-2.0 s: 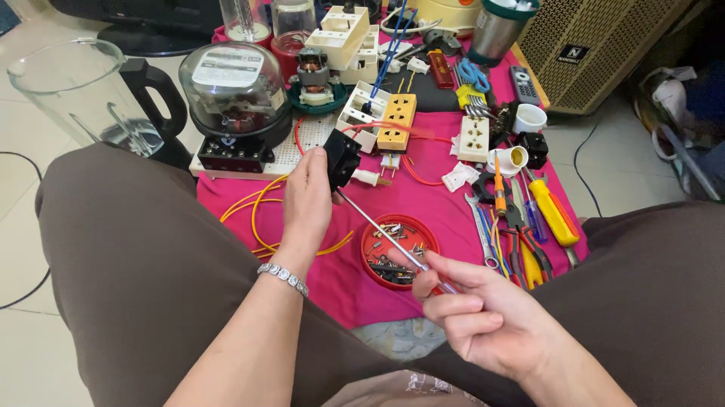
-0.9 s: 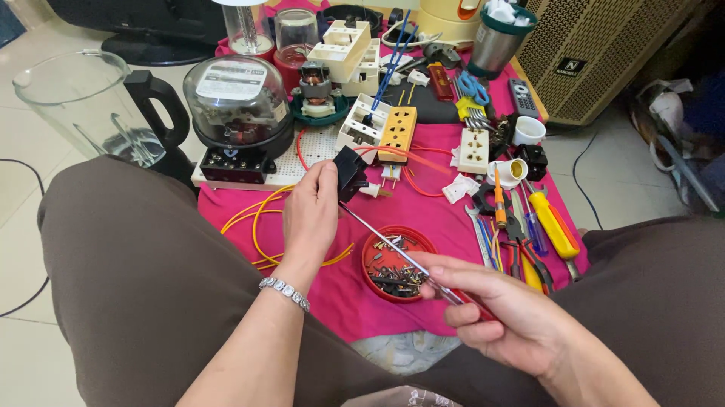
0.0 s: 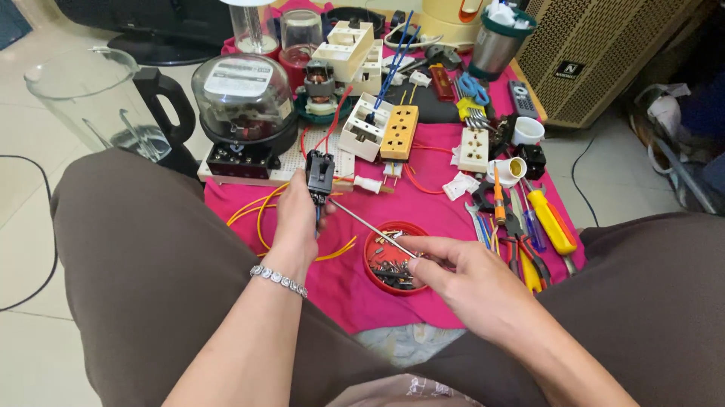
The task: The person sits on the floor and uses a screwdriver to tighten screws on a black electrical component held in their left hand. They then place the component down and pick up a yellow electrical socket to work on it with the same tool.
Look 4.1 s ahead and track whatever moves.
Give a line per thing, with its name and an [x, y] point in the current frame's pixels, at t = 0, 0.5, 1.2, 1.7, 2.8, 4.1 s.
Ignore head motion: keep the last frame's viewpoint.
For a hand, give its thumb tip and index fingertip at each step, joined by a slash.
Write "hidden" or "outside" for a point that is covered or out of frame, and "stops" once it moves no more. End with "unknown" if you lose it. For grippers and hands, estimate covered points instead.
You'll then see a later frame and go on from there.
black circuit breaker with red wires: [319, 174] [329, 174] [341, 170] [347, 171] [342, 168] [343, 175]
left hand: [296, 170]/[327, 185] [307, 169]/[329, 184] [320, 165]/[333, 168] [328, 164]/[335, 163] [321, 161]/[329, 164] [326, 167]/[331, 170]
right hand: [417, 269]/[401, 249] [413, 263]/[394, 253] [434, 254]/[430, 264] [431, 255]/[424, 268] [425, 258]/[395, 246] [428, 267]/[417, 248]

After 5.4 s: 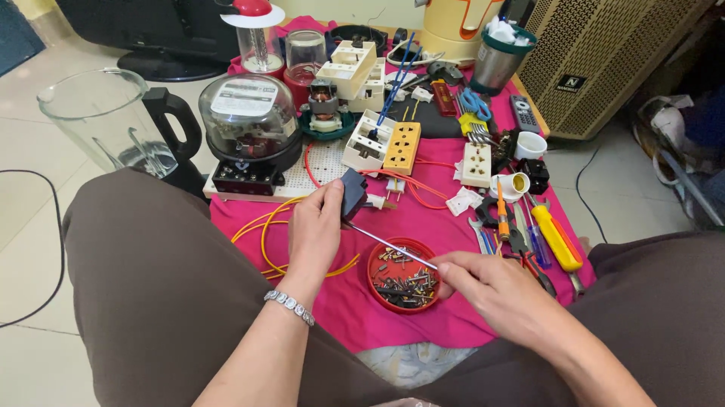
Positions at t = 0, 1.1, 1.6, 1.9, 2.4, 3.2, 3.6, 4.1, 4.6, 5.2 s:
black circuit breaker with red wires: [352, 192] [352, 195] [351, 194] [350, 194] [319, 183] [340, 199] [337, 203] [331, 204] [321, 203] [330, 206]
long screwdriver with red handle: [425, 263] [426, 261] [426, 259] [426, 259] [415, 246] [380, 245] [391, 246] [508, 243] [427, 261] [415, 266]
short blue wire: hidden hidden hidden hidden [326, 236] [353, 248] [371, 263] [504, 286] hidden hidden
left hand: [335, 185]/[342, 190] [335, 187]/[345, 196] [334, 184]/[345, 211] [331, 183]/[346, 213] [297, 178]/[322, 186] [315, 198]/[342, 201] [311, 199]/[339, 208] [308, 198]/[324, 211] [294, 188]/[311, 207] [305, 199]/[331, 196]
right hand: [447, 267]/[430, 276] [442, 287]/[435, 264] [441, 280]/[437, 263] [440, 282]/[438, 262] [447, 280]/[452, 272] [367, 273]/[376, 272] [385, 281]/[388, 279] [490, 258]/[506, 269] [467, 297]/[454, 274] [443, 291]/[430, 272]

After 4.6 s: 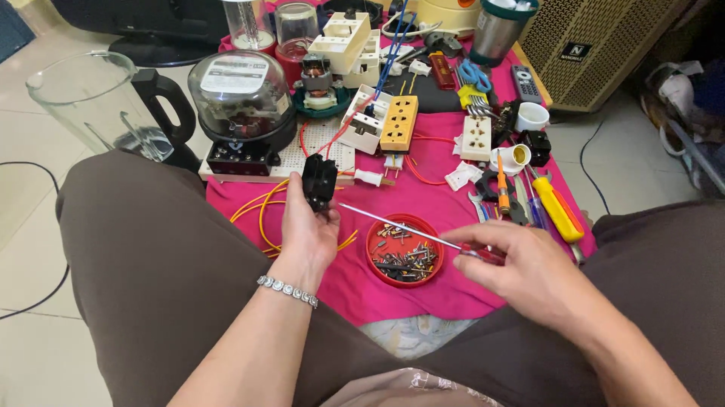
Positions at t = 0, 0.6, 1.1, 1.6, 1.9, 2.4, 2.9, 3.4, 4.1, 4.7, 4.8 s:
black circuit breaker with red wires: [318, 181] [327, 183] [331, 182] [333, 179] [326, 176] [318, 174] stops
long screwdriver with red handle: [425, 235] [413, 239] [413, 241] [413, 251] [400, 260] [395, 257] [394, 258] [392, 262] [393, 261] [390, 260] [388, 264]
left hand: [290, 166]/[308, 185] [302, 176]/[328, 174] [307, 172]/[327, 172] [309, 167]/[325, 167] [299, 167]/[319, 167] [290, 165]/[308, 166] stops
right hand: [465, 269]/[453, 247] [441, 263]/[428, 246] [438, 267]/[423, 242] [430, 270]/[420, 253] [413, 288]/[418, 277] [415, 270]/[416, 269] [411, 269]/[412, 268] [408, 276]/[407, 275] [408, 280]/[411, 279] [412, 267]/[406, 289] [413, 263]/[398, 295]

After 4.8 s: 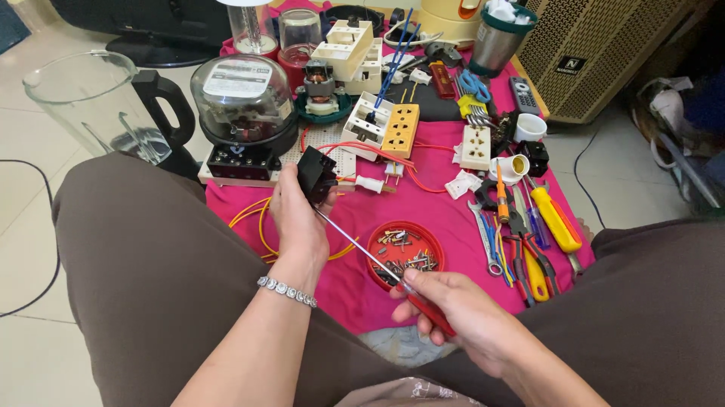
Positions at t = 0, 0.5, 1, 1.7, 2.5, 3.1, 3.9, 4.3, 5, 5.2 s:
black circuit breaker with red wires: [316, 174] [318, 175] [319, 175] [319, 177] [323, 177] [317, 174] [318, 171] [320, 176] [400, 226] [388, 228]
long screwdriver with red handle: [386, 270] [386, 276] [388, 270] [386, 270] [387, 278] [386, 275] [411, 239] [409, 240] [468, 236] [456, 240]
left hand: [288, 167]/[307, 167] [290, 167]/[309, 167] [292, 168]/[310, 167] [290, 167]/[310, 168] [296, 167]/[315, 168] [291, 166]/[315, 167] [291, 166]/[325, 166] [303, 163]/[326, 165] [400, 217]/[395, 211] [384, 191]/[385, 212]
right hand: [412, 270]/[396, 302] [408, 276]/[395, 302] [408, 277]/[405, 299] [402, 279]/[383, 274] [400, 279]/[377, 269] [400, 273]/[376, 269] [417, 258]/[407, 268] [415, 261]/[405, 268] [469, 230]/[448, 250] [434, 269]/[446, 257]

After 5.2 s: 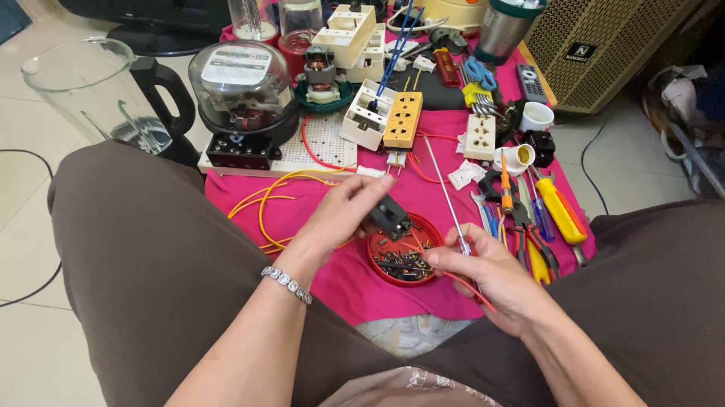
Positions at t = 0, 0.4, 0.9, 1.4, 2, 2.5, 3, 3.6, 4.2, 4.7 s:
black circuit breaker with red wires: [389, 216] [381, 217] [410, 201] [404, 176] [363, 160] [369, 163] [372, 170] [363, 163] stops
long screwdriver with red handle: [458, 228] [434, 228] [433, 208] [433, 176] [434, 240] [433, 241] [423, 263] [421, 245] [424, 237] [429, 237]
left hand: [385, 178]/[385, 200] [371, 166]/[379, 205] [368, 164]/[390, 188] [385, 179]/[396, 177] [339, 167]/[361, 176] [342, 166]/[355, 176] [351, 165]/[360, 160] [344, 162]/[350, 161] stops
right hand: [435, 257]/[447, 246] [422, 238]/[417, 247] [398, 214]/[423, 223] [403, 195]/[424, 201] [452, 275]/[441, 248] [448, 272]/[437, 246] [443, 272]/[412, 256] [432, 278]/[421, 242] [445, 260]/[433, 242] [456, 253]/[436, 245]

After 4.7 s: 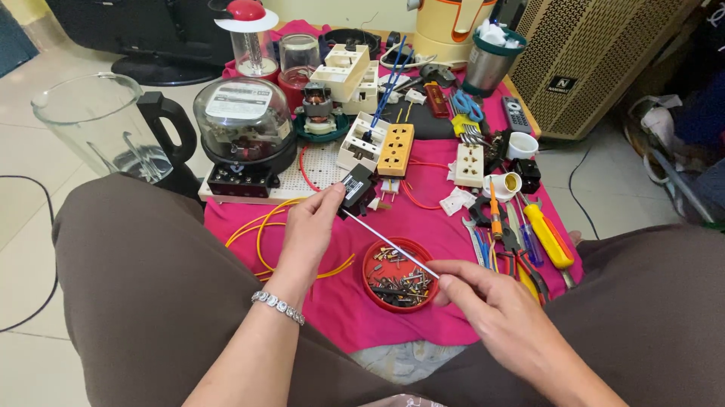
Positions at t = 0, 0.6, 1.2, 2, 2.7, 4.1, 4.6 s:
black circuit breaker with red wires: [357, 189] [356, 189] [350, 191] [347, 193] [349, 191] [336, 188] [347, 190]
long screwdriver with red handle: [421, 266] [419, 260] [418, 248] [418, 257] [418, 248] [414, 250] [420, 262]
left hand: [338, 190]/[342, 192] [338, 190]/[342, 194] [332, 191]/[336, 194] [331, 193]/[336, 198] [333, 191]/[338, 197] [311, 187]/[329, 202] [326, 187]/[339, 214]
right hand: [448, 281]/[429, 273] [442, 292]/[432, 268] [447, 279]/[438, 252] [441, 274]/[432, 265] [444, 280]/[440, 255] [439, 275]/[434, 257] [440, 272]/[420, 266]

